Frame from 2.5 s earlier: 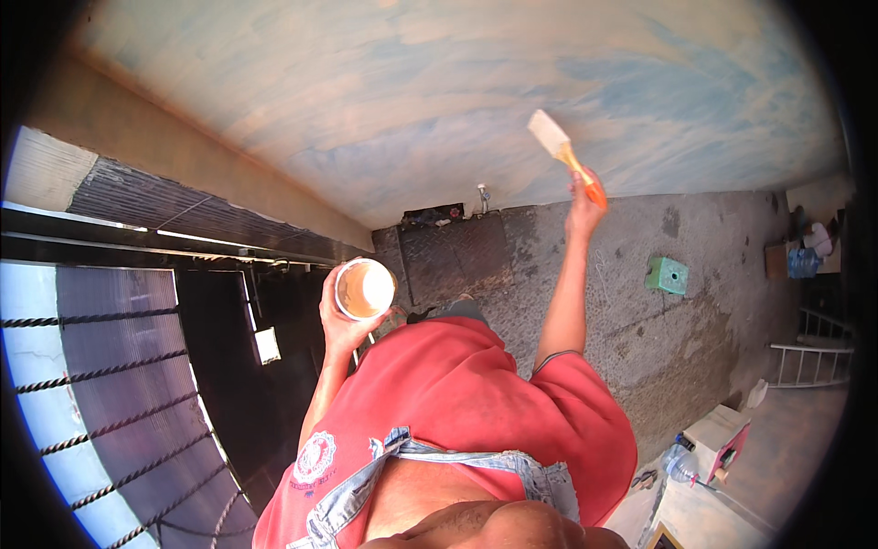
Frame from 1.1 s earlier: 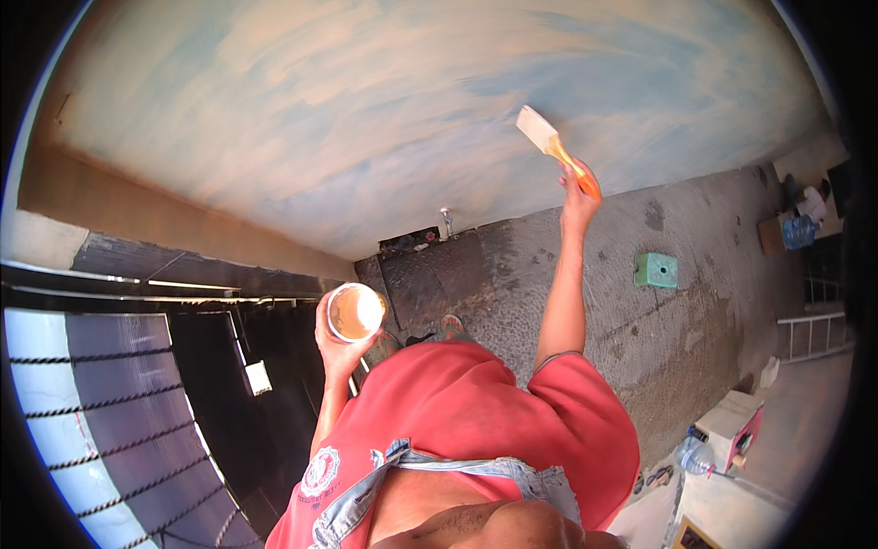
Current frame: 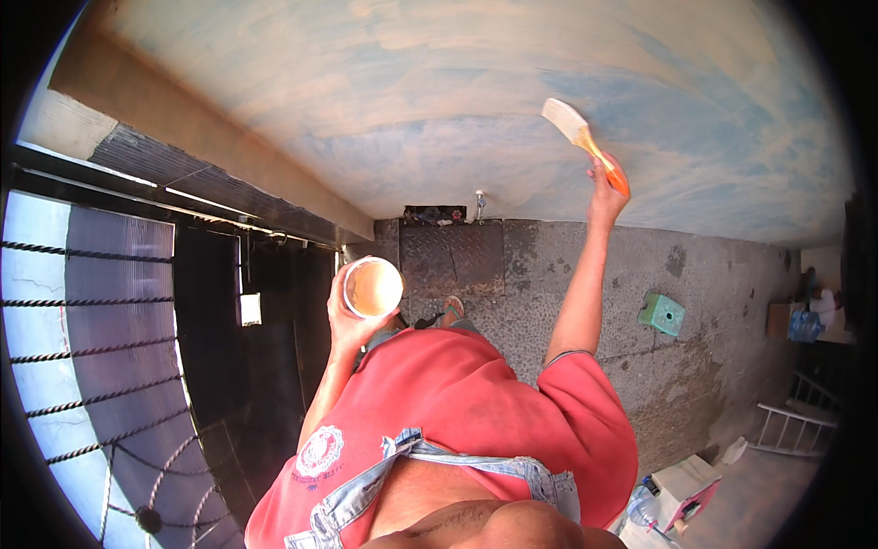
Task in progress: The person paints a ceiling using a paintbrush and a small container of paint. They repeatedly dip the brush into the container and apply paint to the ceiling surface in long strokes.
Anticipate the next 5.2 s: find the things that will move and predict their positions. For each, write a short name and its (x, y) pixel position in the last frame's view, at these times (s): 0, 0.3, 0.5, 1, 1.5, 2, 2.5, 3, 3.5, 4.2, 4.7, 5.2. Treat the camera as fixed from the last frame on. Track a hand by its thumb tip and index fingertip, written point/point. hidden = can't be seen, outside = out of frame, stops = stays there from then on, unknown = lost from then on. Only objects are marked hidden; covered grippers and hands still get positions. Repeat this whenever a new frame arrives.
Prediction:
paintbrush with orange-tipped handle: (586, 143) (626, 173) (558, 175) (323, 168) (322, 157) (405, 148) (529, 159) (603, 186) (541, 158) (385, 158) (325, 190) (306, 162)
small white paint container: (370, 288) (378, 287) (368, 287) (310, 287) (274, 284) (290, 286) (333, 286) (371, 283) (341, 288) (278, 286) (278, 283) (274, 291)
left hand: (398, 309)/(356, 262) (402, 311)/(362, 259) (393, 309)/(354, 260) (332, 307)/(299, 265) (293, 304)/(266, 262) (308, 310)/(285, 262) (354, 309)/(325, 258) (392, 309)/(362, 256) (365, 313)/(331, 261) (297, 308)/(271, 262) (294, 305)/(271, 260) (292, 310)/(265, 268)
right hand: (599, 159)/(603, 152) (628, 190)/(632, 183) (566, 195)/(573, 186) (337, 178)/(338, 167) (331, 169)/(334, 160) (417, 164)/(423, 155) (536, 174)/(541, 168) (603, 202)/(609, 197) (528, 171)/(542, 165) (375, 176)/(387, 163) (333, 208)/(335, 193) (315, 173)/(314, 163)

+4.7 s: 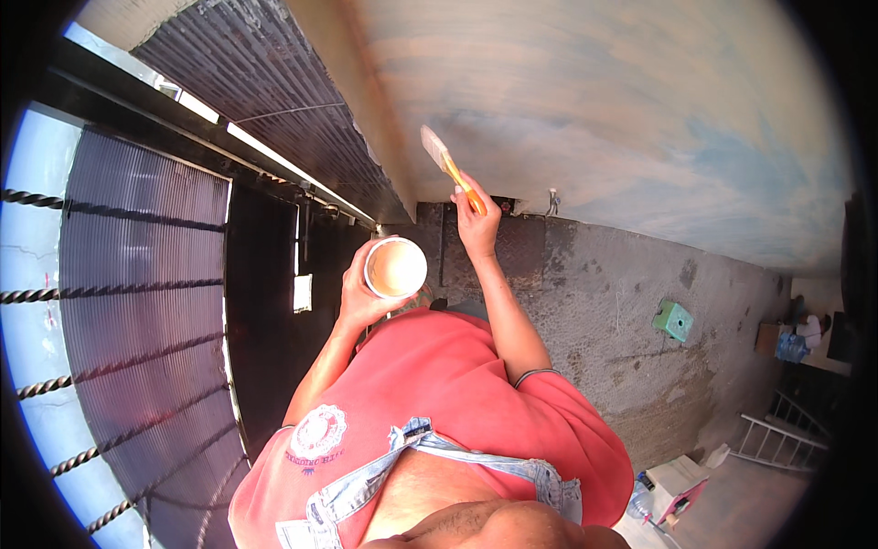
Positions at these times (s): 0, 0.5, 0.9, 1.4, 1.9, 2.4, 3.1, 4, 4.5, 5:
paintbrush with orange-tipped handle: (450, 166) (423, 130) (485, 133) (615, 171) (686, 209) (644, 175) (694, 152) (770, 136) (758, 96) (747, 66)
small white paint container: (394, 269) (387, 278) (388, 278) (456, 267) (516, 262) (531, 271) (526, 271) (475, 262) stops
left hand: (415, 296)/(385, 240) (411, 303)/(375, 249) (413, 303)/(378, 248) (475, 295)/(447, 237) (535, 288)/(507, 232) (551, 295)/(520, 244) (546, 297)/(517, 243) (497, 290)/(464, 235) stops
right hand: (459, 188)/(461, 172) (433, 145)/(432, 134) (496, 152)/(499, 141) (619, 189)/(622, 181) (685, 221)/(687, 216) (654, 191)/(654, 182) (716, 181)/(715, 167) (783, 163)/(783, 154) (775, 136)/(775, 123) (766, 93)/(764, 81)

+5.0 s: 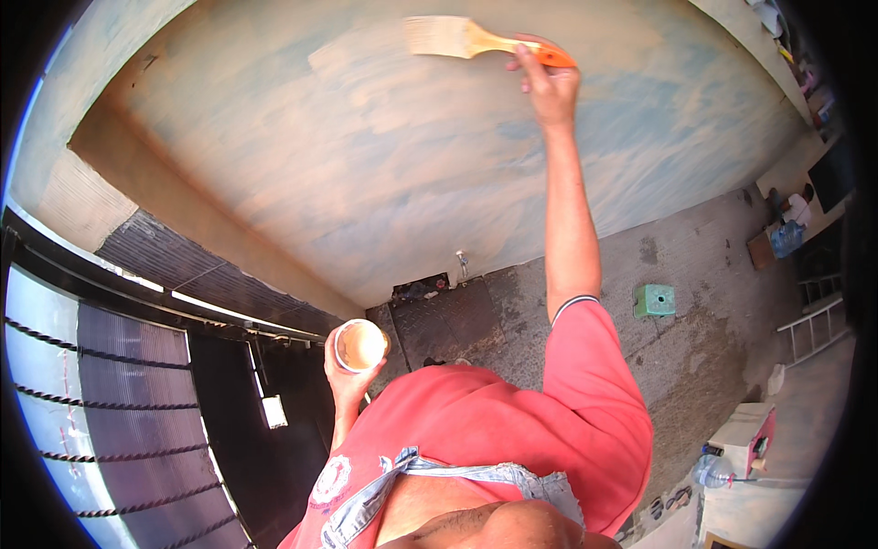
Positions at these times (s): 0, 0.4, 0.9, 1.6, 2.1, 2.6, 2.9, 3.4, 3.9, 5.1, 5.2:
paintbrush with orange-tipped handle: (487, 43) (651, 70) (459, 69) (536, 31) (670, 67) (666, 104) (466, 132) (269, 113) (335, 73) (315, 75) (325, 70)
small white paint container: (358, 346) (367, 337) (378, 341) (358, 354) (367, 348) (381, 344) (379, 348) (346, 363) (332, 365) stops
left hand: (386, 359)/(344, 327) (395, 353)/(353, 319) (405, 355)/(363, 323) (385, 366)/(340, 337) (395, 362)/(352, 329) (408, 359)/(366, 324) (405, 363)/(364, 329) (373, 374)/(330, 344) (359, 377)/(317, 347) (365, 372)/(323, 343) (364, 372)/(322, 343)
right hand: (517, 48)/(516, 38) (669, 82)/(670, 77) (503, 76)/(500, 63) (569, 39)/(566, 28) (690, 79)/(689, 75) (682, 131)/(680, 122) (505, 145)/(502, 132) (293, 112)/(295, 99) (366, 76)/(369, 65) (347, 72)/(348, 60) (354, 69)/(356, 56)

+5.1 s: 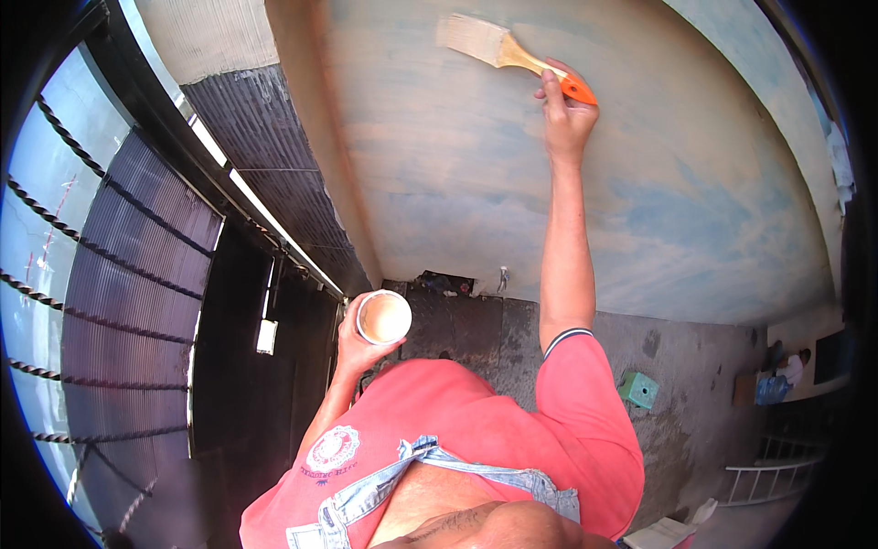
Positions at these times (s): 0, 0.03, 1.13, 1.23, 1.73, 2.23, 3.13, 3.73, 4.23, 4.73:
paintbrush with orange-tipped handle: (516, 56) (526, 58) (521, 73) (493, 60) (589, 75) (697, 163) (576, 56) (726, 158) (618, 202) (555, 167)
small white paint container: (383, 318) (382, 318) (388, 319) (382, 321) (377, 320) (393, 316) (374, 324) (400, 319) (414, 323) (408, 326)
left hand: (405, 339)/(375, 294) (404, 339)/(374, 294) (408, 343)/(379, 295) (405, 344)/(374, 297) (397, 341)/(365, 297) (413, 340)/(386, 291) (395, 345)/(363, 300) (419, 343)/(393, 293) (435, 347)/(410, 299) (428, 348)/(398, 301)
right hand: (547, 73)/(549, 63) (554, 74)/(556, 64) (550, 92)/(551, 80) (519, 73)/(520, 63) (618, 95)/(618, 85) (711, 194)/(712, 183) (600, 69)/(601, 59) (740, 181)/(740, 173) (630, 229)/(634, 218) (569, 183)/(571, 172)

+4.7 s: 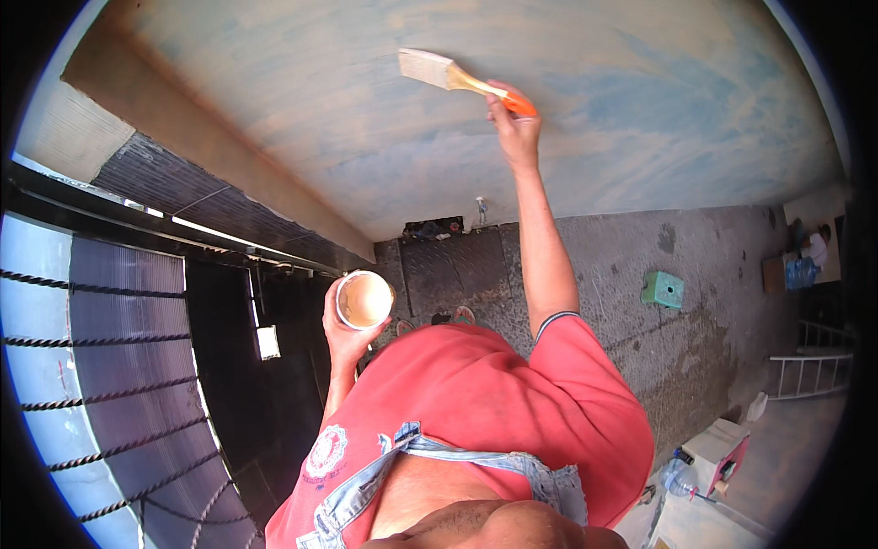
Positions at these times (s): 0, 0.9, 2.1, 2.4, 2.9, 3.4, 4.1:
paintbrush with orange-tipped handle: (466, 82) (664, 145) (675, 150) (544, 197) (464, 272) (422, 336) (446, 326)
small white paint container: (364, 301) (409, 290) (420, 297) (408, 308) (360, 333) (338, 351) (374, 341)
left hand: (390, 317)/(347, 279) (435, 311)/(391, 265) (449, 316)/(404, 270) (437, 326)/(388, 284) (386, 350)/(350, 312) (361, 368)/(326, 329) (398, 360)/(358, 319)
right hand: (489, 94)/(489, 81) (671, 166)/(673, 160) (682, 169)/(683, 165) (564, 209)/(560, 202) (486, 277)/(480, 275) (439, 340)/(433, 341) (463, 335)/(457, 337)

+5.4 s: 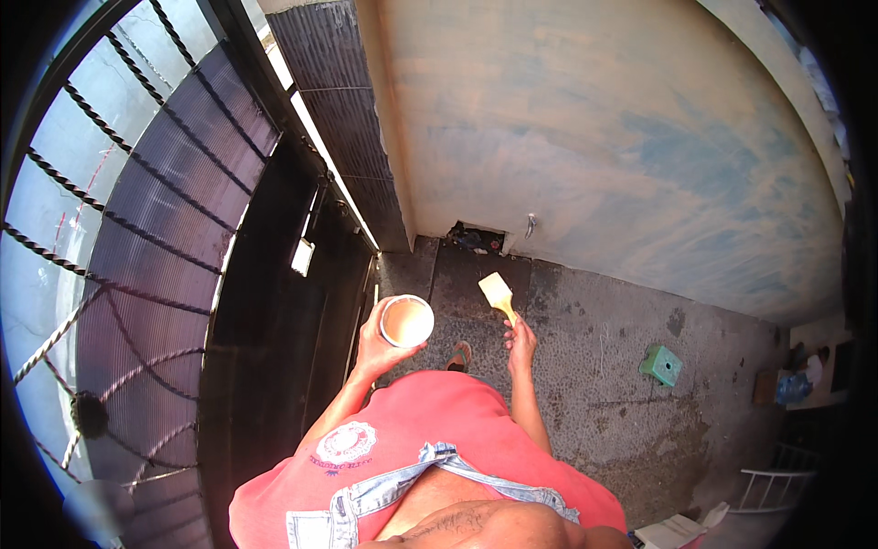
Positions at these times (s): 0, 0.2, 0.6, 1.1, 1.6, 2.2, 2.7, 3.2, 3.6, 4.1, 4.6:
paintbrush with orange-tipped handle: (505, 305) (503, 308) (500, 310) (502, 304) (498, 263) (425, 265) (391, 280) (395, 271) (421, 258) (447, 251) (445, 248)
small white paint container: (405, 323) (402, 325) (392, 327) (390, 314) (388, 301) (389, 298) (395, 297) (393, 293) (390, 290) (386, 287) (382, 276)
right hand: (519, 319)/(514, 313) (521, 318)/(513, 312) (523, 316)/(511, 314) (532, 309)/(514, 307) (528, 259)/(520, 251) (428, 260)/(429, 252) (386, 284)/(393, 274) (393, 273)/(398, 263) (425, 232)/(429, 237) (469, 225)/(460, 238) (467, 229)/(463, 240)

